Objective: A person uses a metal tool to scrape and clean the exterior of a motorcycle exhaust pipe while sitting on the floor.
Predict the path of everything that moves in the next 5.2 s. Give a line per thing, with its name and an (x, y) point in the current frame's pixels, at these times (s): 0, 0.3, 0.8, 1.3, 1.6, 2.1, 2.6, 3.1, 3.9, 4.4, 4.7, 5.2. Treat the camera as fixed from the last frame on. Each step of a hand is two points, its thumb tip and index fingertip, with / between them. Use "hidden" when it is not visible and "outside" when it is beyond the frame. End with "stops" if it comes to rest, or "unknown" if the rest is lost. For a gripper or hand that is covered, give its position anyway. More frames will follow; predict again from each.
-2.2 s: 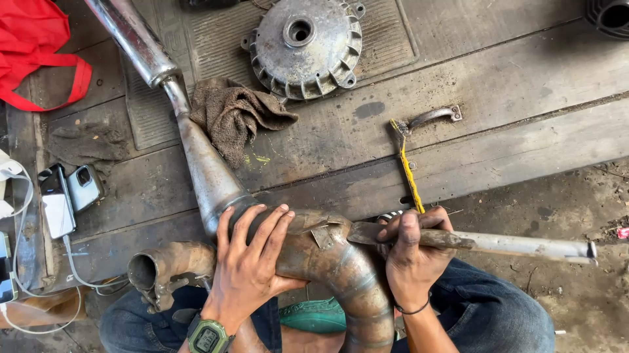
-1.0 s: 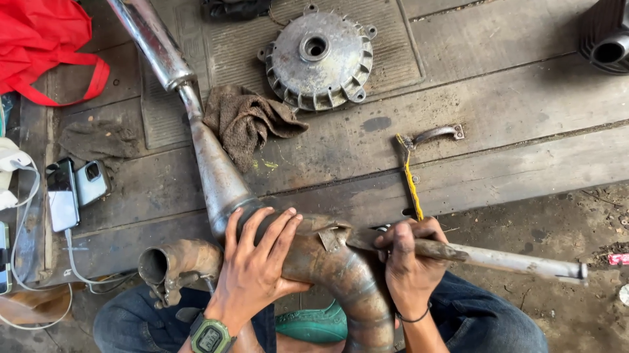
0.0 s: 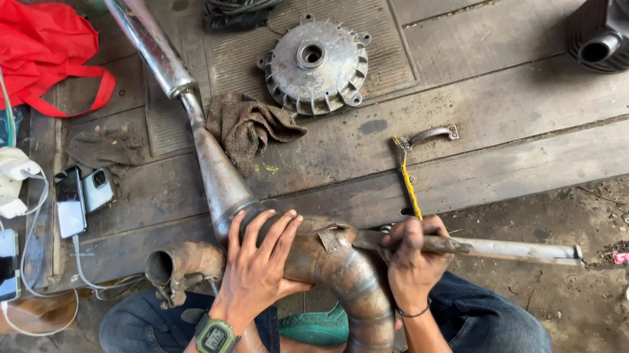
rusty curved motorcycle exhaust pipe: (307, 253) (308, 254) (306, 254) (303, 254) (303, 256) (302, 256) (303, 256) (301, 257) (301, 258) (306, 249) (308, 245) (309, 241)
metal scraper with tube handle: (466, 247) (461, 242) (461, 240) (465, 251) (466, 254) (467, 256) (468, 266) (468, 268) (452, 276) (423, 301) (417, 294) (431, 275)
right hand: (414, 221)/(413, 239) (405, 213)/(404, 232) (410, 213)/(410, 233) (416, 221)/(412, 242) (415, 228)/(410, 245) (416, 225)/(413, 246) (415, 230)/(412, 248) (411, 235)/(409, 252) (388, 239)/(387, 254) (377, 281)/(408, 268) (383, 277)/(387, 247) (382, 259)/(405, 243)

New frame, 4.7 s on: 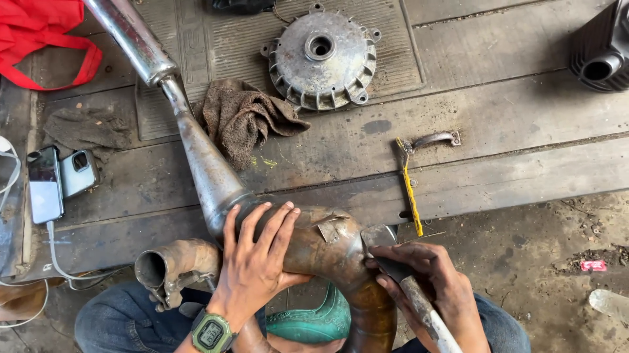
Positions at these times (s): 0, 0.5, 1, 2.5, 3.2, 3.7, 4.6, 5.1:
rusty curved motorcycle exhaust pipe: (305, 243) (306, 239) (306, 238) (304, 242) (307, 236) (303, 239) (263, 254) (225, 273)
metal scraper with tube handle: (418, 299) (435, 281) (413, 285) (403, 302) (395, 306) (436, 322) outside outside
left hand: (312, 278)/(293, 210) (314, 279)/(294, 205) (318, 278)/(294, 207) (318, 273)/(294, 207) (302, 252)/(296, 200) (315, 254)/(300, 196) (223, 298)/(251, 307) (174, 302)/(210, 304)
right hand: (383, 280)/(389, 250) (385, 263)/(409, 247) (378, 271)/(385, 263) (374, 291)/(366, 276) (362, 272)/(356, 274) (389, 267)/(393, 260) outside/(298, 337) outside/(253, 350)

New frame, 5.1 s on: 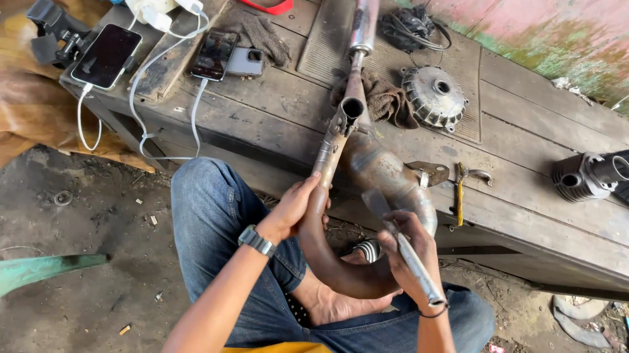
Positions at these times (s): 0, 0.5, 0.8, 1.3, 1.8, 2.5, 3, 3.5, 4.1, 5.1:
rusty curved motorcycle exhaust pipe: (374, 169) (361, 175) (365, 173) (370, 178) (372, 177) (367, 174) (367, 176) (367, 173) (371, 177) (370, 171)
metal scraper with tube handle: (405, 250) (395, 240) (368, 228) (354, 217) (341, 186) (337, 180) (339, 180) (341, 181) (348, 187) (384, 205)
left hand: (319, 174)/(330, 193) (299, 156)/(303, 182) (300, 154)/(308, 181) (314, 154)/(316, 155) (334, 162)/(323, 161) (319, 147)/(305, 141) (319, 149)/(308, 143) (319, 149)/(313, 144) (324, 153)/(315, 147) (317, 150)/(327, 173)
right hand: (378, 232)/(385, 220) (420, 242)/(384, 225) (357, 269)/(361, 206) (361, 232)/(359, 201) (335, 218)/(347, 183) (329, 230)/(341, 185) (329, 227)/(342, 183) (332, 213)/(348, 179) (344, 207)/(353, 179) (391, 249)/(392, 200)

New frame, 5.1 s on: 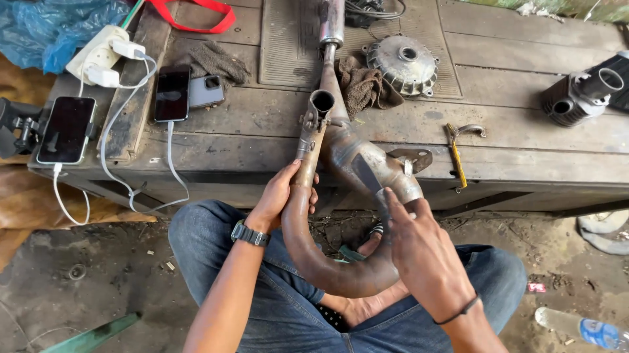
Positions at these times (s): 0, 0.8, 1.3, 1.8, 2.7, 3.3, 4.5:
metal scraper with tube handle: (381, 196) (337, 133) (334, 135) (332, 145) (342, 144) (361, 132) (356, 138)
left hand: (300, 160)/(317, 179) (304, 161)/(304, 161) stops
right hand: (401, 238)/(388, 188) (363, 160)/(365, 169) (359, 158)/(362, 167) (351, 165)/(354, 173) (367, 164)/(353, 156) (370, 141)/(364, 133) (379, 146)/(375, 145)

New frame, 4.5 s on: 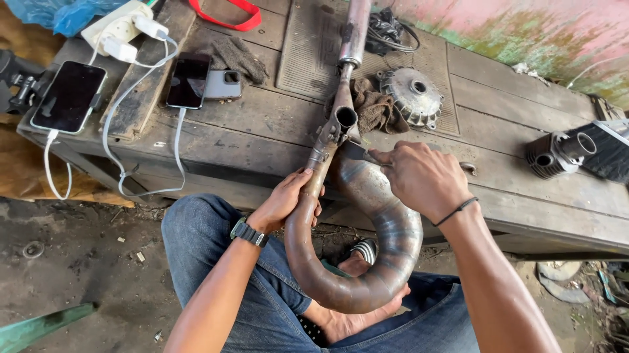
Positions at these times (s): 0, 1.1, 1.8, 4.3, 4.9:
rusty curved motorcycle exhaust pipe: (369, 186) (368, 186) (358, 185) (378, 184) (383, 191)
metal scraper with tube handle: (371, 157) (376, 159) (356, 152) hidden (524, 252)
left hand: (313, 168)/(310, 171) (314, 168)/(312, 172) (315, 169)/(312, 172) (245, 130)/(234, 102) (324, 229)/(304, 202)
right hand: (393, 168)/(387, 167) (400, 178)/(398, 182) (374, 174)/(373, 183) unknown

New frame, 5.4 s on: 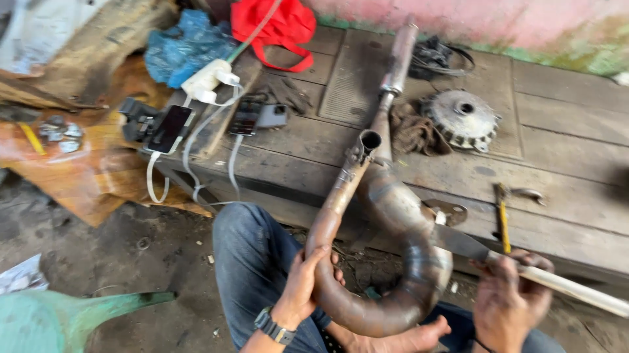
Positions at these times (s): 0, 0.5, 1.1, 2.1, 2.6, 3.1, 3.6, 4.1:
rusty curved motorcycle exhaust pipe: (395, 208) (406, 209) (415, 205) (376, 222) (368, 232) (356, 238) (356, 236) (387, 211)
metal scraper with tube handle: (526, 272) (513, 279) (494, 277) hidden hidden hidden (519, 248) (489, 203)
left hand: (331, 248)/(330, 247) (341, 240)/(340, 238) (395, 263)/(369, 215) (393, 315)/(367, 266) (382, 329)/(368, 280) (376, 325)/(374, 285) (360, 209)/(345, 178) (399, 230)/(368, 188)
right hand: (511, 261)/(528, 265) (510, 275)/(510, 267) (467, 262)/(473, 259) unknown

